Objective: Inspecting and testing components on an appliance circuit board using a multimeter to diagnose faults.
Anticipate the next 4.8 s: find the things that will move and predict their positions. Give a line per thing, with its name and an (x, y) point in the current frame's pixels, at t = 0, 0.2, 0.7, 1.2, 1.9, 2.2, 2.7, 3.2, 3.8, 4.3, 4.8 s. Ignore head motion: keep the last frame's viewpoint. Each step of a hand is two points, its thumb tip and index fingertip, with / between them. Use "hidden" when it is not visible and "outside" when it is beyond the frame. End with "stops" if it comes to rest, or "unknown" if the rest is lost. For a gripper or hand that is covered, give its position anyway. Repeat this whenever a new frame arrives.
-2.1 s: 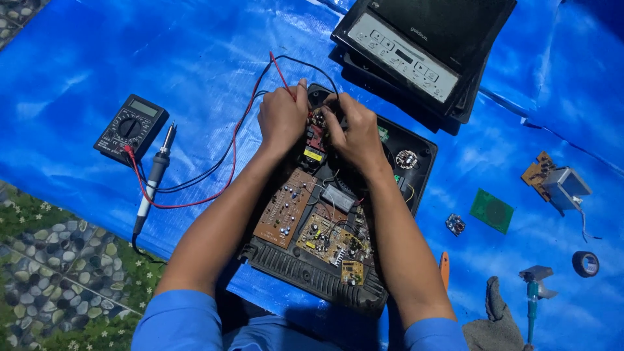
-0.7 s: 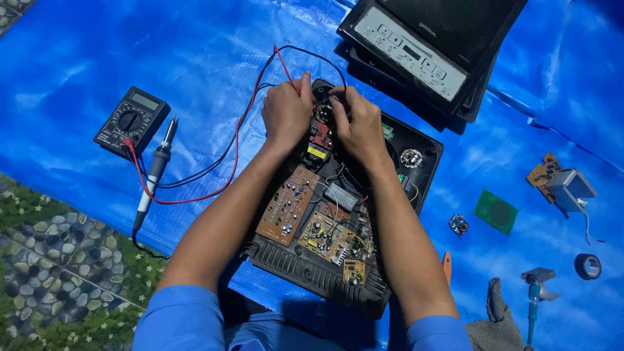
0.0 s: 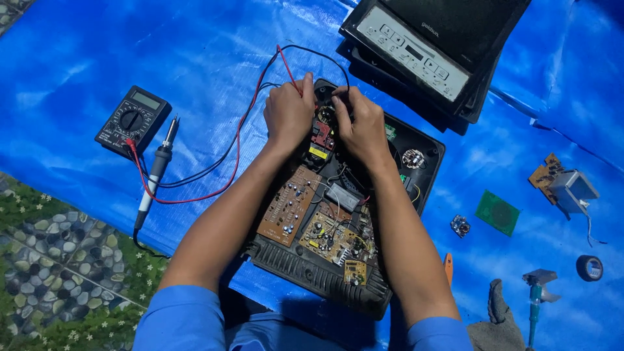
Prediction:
right hand: (337, 98)/(335, 92) (336, 99)/(334, 93) (337, 97)/(335, 93) (337, 96)/(337, 93) (335, 98)/(334, 93) (335, 97)/(335, 93) (336, 95)/(337, 94) (340, 100)/(344, 105) (339, 100)/(340, 102) stops

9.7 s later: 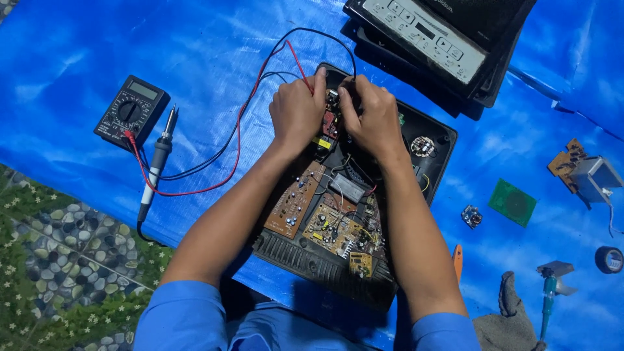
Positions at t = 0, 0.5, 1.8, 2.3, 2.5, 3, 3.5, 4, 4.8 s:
left hand: (324, 71)/(317, 109) (329, 70)/(320, 110) (331, 71)/(320, 109) (329, 72)/(320, 109) (329, 73)/(319, 109) (330, 70)/(321, 111) (333, 72)/(322, 110) stops

